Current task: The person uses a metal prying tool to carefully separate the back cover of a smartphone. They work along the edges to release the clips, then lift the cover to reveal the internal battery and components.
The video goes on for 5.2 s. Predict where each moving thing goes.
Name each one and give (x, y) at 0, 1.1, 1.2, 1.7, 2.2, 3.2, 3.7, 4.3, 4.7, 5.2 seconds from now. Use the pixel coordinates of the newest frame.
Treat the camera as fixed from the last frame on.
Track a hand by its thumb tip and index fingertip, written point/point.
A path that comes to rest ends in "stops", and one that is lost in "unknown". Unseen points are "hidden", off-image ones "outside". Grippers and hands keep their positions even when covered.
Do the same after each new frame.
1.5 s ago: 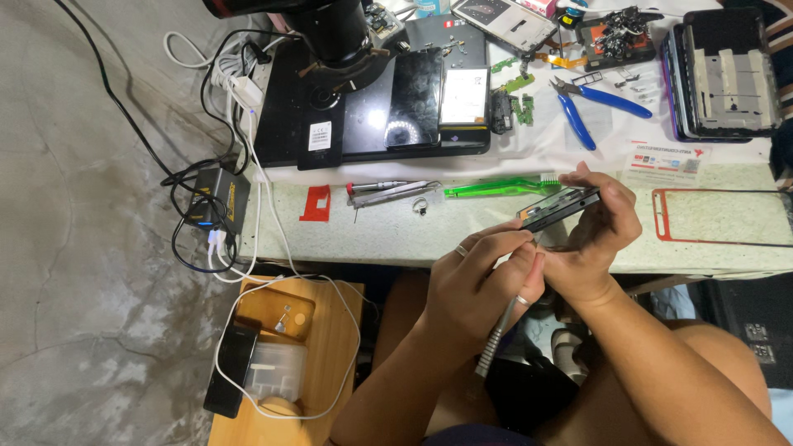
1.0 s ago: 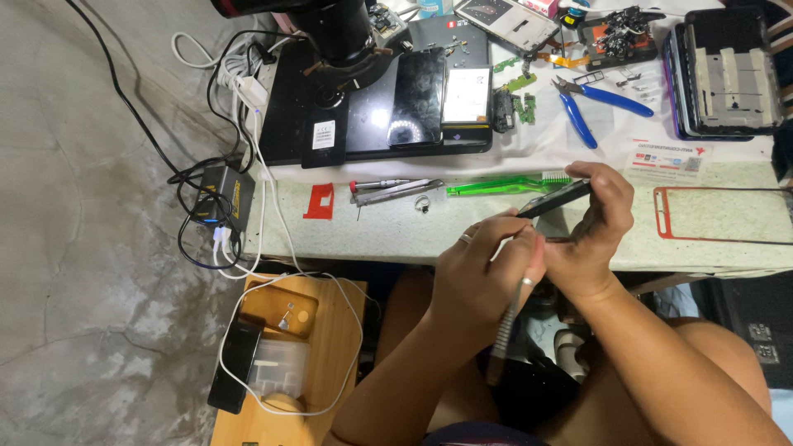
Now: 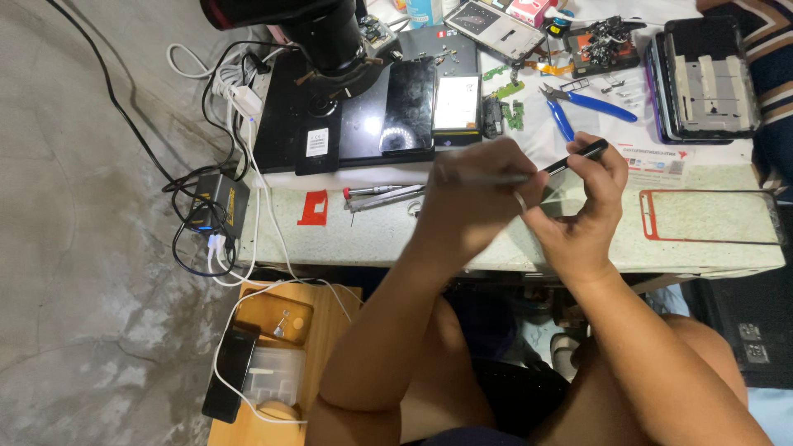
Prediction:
black smartphone with exposed battery: (566, 171) (572, 172) (572, 172) (577, 167) (577, 172) (580, 170) (580, 172) (579, 170) (586, 168) (576, 176)
metal prying tool with ribbed handle: (489, 180) (511, 158) (511, 158) (524, 235) (531, 248) (514, 251) (522, 246) (558, 278) (552, 269) (502, 242)
left hand: (544, 183)/(528, 180) (564, 177)/(533, 179) (564, 175)/(533, 180) (558, 203)/(538, 198) (564, 208)/(546, 203) (556, 202)/(541, 203) (559, 206)/(542, 204) (560, 213)/(557, 205) (568, 209)/(564, 205) (551, 210)/(541, 201)
right hand: (534, 184)/(576, 157) (525, 200)/(570, 172) (524, 201)/(566, 172) (553, 182)/(574, 171) (553, 187)/(574, 172) (540, 189)/(580, 172) (544, 192)/(572, 179) (552, 188)/(577, 174) (558, 185)/(586, 173) (526, 202)/(565, 182)

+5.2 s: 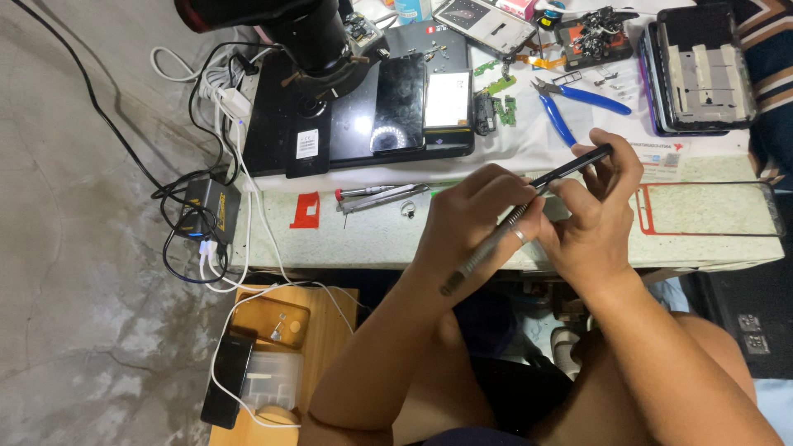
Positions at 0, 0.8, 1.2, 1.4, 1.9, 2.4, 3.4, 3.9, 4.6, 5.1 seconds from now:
metal prying tool with ribbed handle: (491, 243) (473, 184) (506, 263) (509, 270) (513, 240) (495, 163) (474, 176) (478, 132) (494, 156) (461, 216)
left hand: (540, 210)/(530, 201) (536, 190)/(515, 195) (549, 212)/(535, 212) (549, 216)/(534, 213) (552, 211)/(535, 205) (550, 197)/(529, 193) (541, 178)/(513, 170) (545, 170)/(513, 163) (551, 176)/(516, 169) (526, 192)/(514, 180)
right hand: (517, 200)/(555, 180) (520, 199)/(554, 184) (530, 188)/(567, 167) (529, 188)/(565, 167) (535, 189)/(566, 175) (527, 195)/(561, 183) (523, 194)/(561, 168) (517, 191)/(566, 160) (522, 193)/(556, 165) (522, 191)/(561, 167)

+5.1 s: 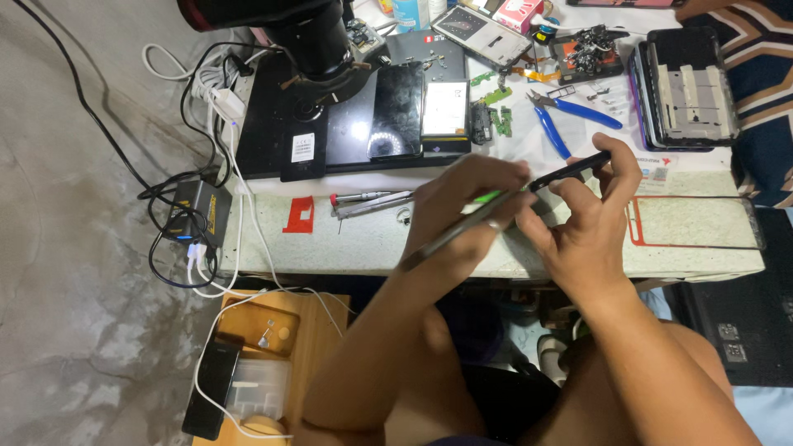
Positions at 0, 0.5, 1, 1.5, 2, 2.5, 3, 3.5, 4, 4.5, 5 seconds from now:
black smartphone with exposed battery: (563, 178) (564, 178) (566, 179) (566, 178) (558, 188) (557, 191) (562, 198) (561, 202) (560, 194) (561, 195) (566, 202)
metal prying tool with ribbed handle: (465, 225) (494, 285) (518, 294) (525, 286) (525, 287) (533, 287) (514, 158) (512, 144) (512, 296) (524, 290) (536, 137)
left hand: (530, 203)/(518, 191) (528, 226)/(526, 223) (540, 228)/(540, 216) (541, 226)/(539, 217) (532, 235)/(540, 219) (532, 234)/(540, 220) (543, 198)/(533, 186) (544, 198)/(535, 184) (535, 240)/(537, 230) (532, 240)/(542, 221) (555, 198)/(545, 181)
right hand: (521, 202)/(560, 179) (514, 210)/(562, 184) (529, 197)/(564, 183) (532, 196)/(563, 180) (527, 204)/(578, 187) (532, 203)/(573, 191) (505, 214)/(566, 194) (508, 214)/(560, 199) (529, 213)/(558, 194) (535, 211)/(559, 195) (513, 218)/(567, 200)

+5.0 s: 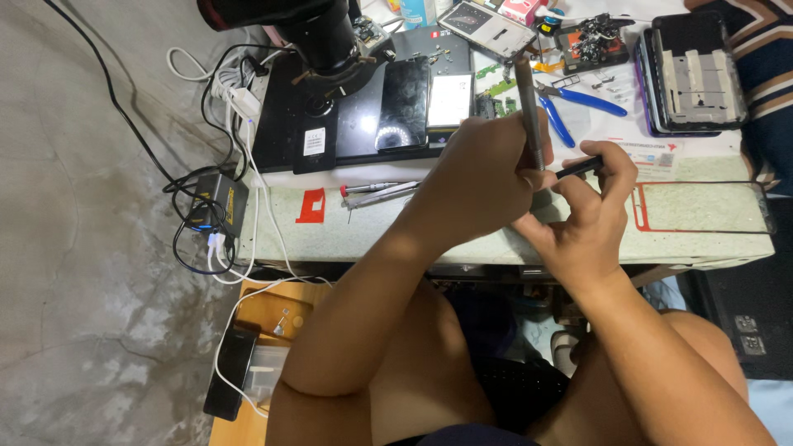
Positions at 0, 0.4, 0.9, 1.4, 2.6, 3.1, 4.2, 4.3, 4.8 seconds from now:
black smartphone with exposed battery: (564, 181) (561, 173) (553, 169) (553, 168) (556, 167) (558, 170) (550, 199) (546, 198) (564, 215)
metal prying tool with ribbed handle: (530, 116) (525, 136) (492, 270) (502, 270) (510, 255) (506, 247) (449, 245) (434, 221) (420, 177)
left hand: (549, 174)/(539, 158) (544, 175)/(534, 161) (517, 212)/(519, 203) (519, 215)/(524, 198) (531, 211)/(531, 191) (522, 209)/(530, 192) (466, 209)/(457, 204) (436, 196)/(435, 194) (408, 184)/(404, 172)
right hand: (513, 200)/(563, 178) (512, 196)/(563, 165) (514, 193)/(554, 163) (520, 191)/(553, 164) (527, 191)/(561, 167) (522, 192)/(564, 168) (520, 208)/(568, 194) (537, 208)/(593, 186) (596, 155)/(548, 141)

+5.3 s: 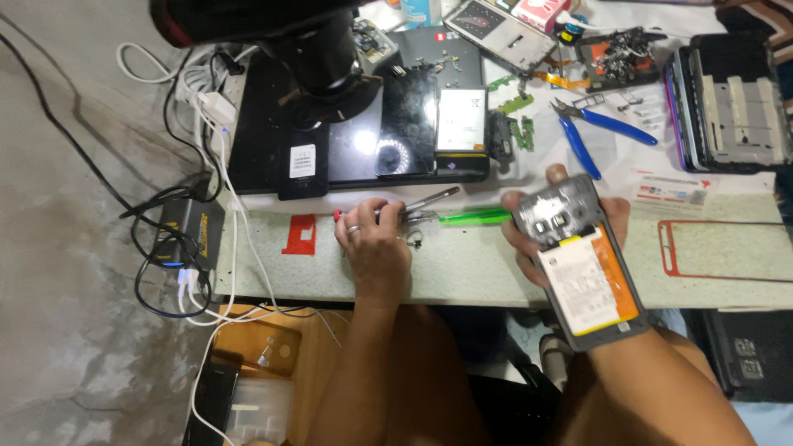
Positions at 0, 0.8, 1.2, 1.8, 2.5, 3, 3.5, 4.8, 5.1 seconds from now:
black smartphone with exposed battery: (580, 263) (599, 266) (608, 260) (607, 271) (581, 250) (592, 237) (597, 250) (568, 261) (568, 262)
left hand: (395, 224)/(399, 204) (413, 219)/(406, 208) (425, 226)/(409, 211) (425, 225)/(408, 209) (451, 235)/(448, 231) (556, 263)/(549, 228) (564, 278)/(568, 231) (531, 293)/(545, 250) (530, 301)/(546, 252)
right hand: (618, 201)/(560, 176) (640, 205)/(587, 184) (643, 193)/(589, 191) (652, 208)/(604, 181) (637, 200)/(587, 151) (549, 275)/(645, 214) (548, 275)/(641, 235) (534, 293)/(578, 249) (536, 291)/(577, 251)

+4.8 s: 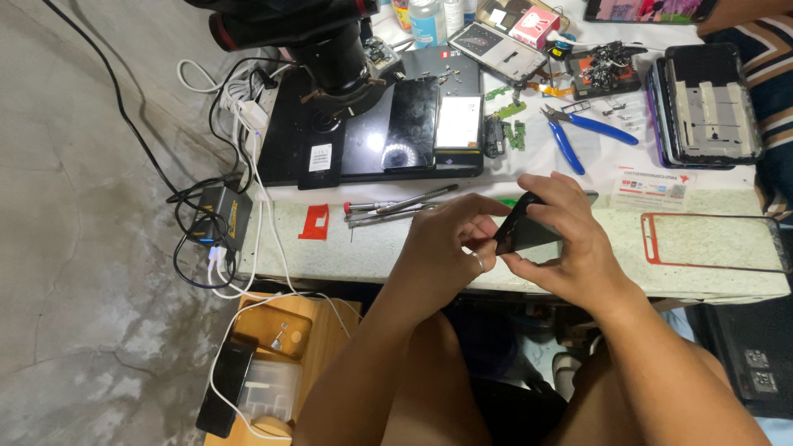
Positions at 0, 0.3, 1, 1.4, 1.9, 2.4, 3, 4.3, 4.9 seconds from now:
black smartphone with exposed battery: (527, 223) (527, 223) (575, 190) (584, 189) (595, 195) (612, 196) (607, 190) (600, 179) (602, 171)
left hand: (495, 251)/(506, 212) (495, 258)/(508, 214) (539, 202)/(560, 154) (548, 210)/(572, 158) (563, 230)/(585, 176) (586, 236)/(610, 182) (590, 223)/(606, 176) (587, 205)/(596, 173) (573, 200)/(587, 168)
right hand: (504, 258)/(530, 207) (505, 256)/(530, 209) (533, 214)/(609, 175) (539, 212)/(595, 183) (582, 215)/(619, 186) (608, 222)/(644, 161) (608, 220)/(638, 148) (602, 201)/(630, 143) (597, 191)/(617, 165)

